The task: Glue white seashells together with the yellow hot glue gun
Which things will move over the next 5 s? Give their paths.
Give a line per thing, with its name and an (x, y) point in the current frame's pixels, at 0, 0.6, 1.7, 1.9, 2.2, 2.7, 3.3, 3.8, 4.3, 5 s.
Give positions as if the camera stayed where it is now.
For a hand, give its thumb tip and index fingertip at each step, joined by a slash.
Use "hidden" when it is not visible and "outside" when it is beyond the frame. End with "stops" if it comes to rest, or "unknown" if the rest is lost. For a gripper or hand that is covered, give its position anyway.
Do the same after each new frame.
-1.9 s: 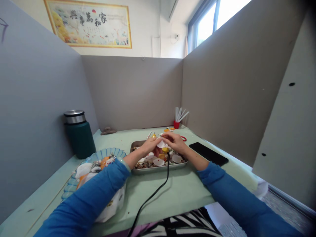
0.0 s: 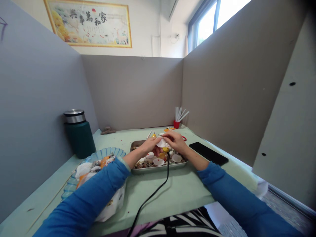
left hand: (164, 137)/(162, 146) (164, 136)/(162, 145) (164, 136)/(162, 146) (163, 135)/(162, 146) (163, 135)/(162, 146) (163, 136)/(162, 147) (167, 141)/(164, 148) (166, 140)/(162, 151) (167, 141)/(163, 152) (167, 143)/(163, 152)

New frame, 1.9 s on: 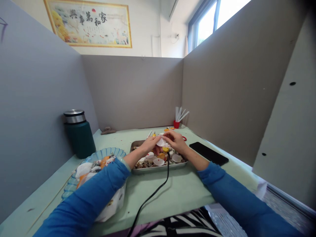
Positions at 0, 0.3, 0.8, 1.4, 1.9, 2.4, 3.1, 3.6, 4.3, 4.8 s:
left hand: (163, 135)/(162, 146) (163, 135)/(162, 146) (163, 136)/(162, 147) (167, 141)/(164, 148) (166, 140)/(162, 151) (167, 141)/(163, 152) (167, 143)/(163, 152) (166, 139)/(165, 149) (164, 137)/(164, 148) (166, 140)/(164, 148)

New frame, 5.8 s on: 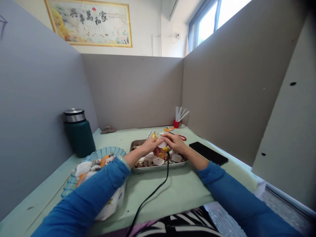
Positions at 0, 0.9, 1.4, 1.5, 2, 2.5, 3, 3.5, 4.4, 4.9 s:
left hand: (166, 139)/(163, 147) (162, 137)/(159, 136) (160, 138)/(163, 135) (160, 138)/(163, 135) (159, 138)/(162, 135) (160, 138)/(162, 135) (160, 138)/(162, 134) (160, 139)/(163, 135) (162, 138)/(163, 135) (163, 136)/(161, 134)

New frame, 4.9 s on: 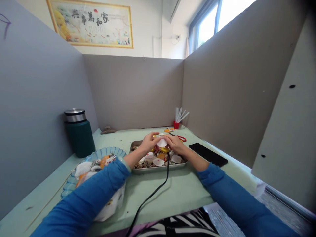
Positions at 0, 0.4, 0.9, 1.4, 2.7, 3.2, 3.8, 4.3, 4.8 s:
left hand: (163, 137)/(161, 135) (165, 138)/(164, 146) stops
right hand: (164, 137)/(162, 141) (164, 136)/(161, 139) (164, 137)/(165, 143) (164, 137)/(165, 143) (163, 138)/(161, 141) (164, 136)/(166, 145) (164, 137)/(169, 147) (164, 137)/(168, 146) (163, 139)/(161, 136)

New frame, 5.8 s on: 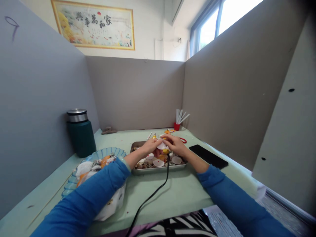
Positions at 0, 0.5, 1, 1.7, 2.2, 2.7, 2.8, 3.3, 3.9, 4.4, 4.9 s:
left hand: (165, 139)/(163, 149) (166, 141)/(163, 150) (166, 140)/(163, 151) (166, 140)/(163, 149) (164, 139)/(163, 144) (163, 139)/(163, 146) (164, 138)/(164, 145) (164, 138)/(163, 142) (164, 142)/(161, 132) (166, 148)/(164, 134) (166, 148)/(165, 136)

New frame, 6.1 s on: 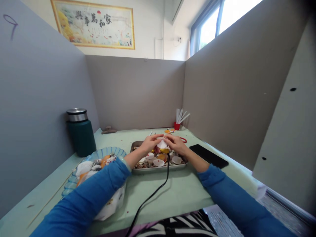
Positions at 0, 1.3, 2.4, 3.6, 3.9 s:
left hand: (163, 140)/(164, 136) (165, 138)/(166, 145) stops

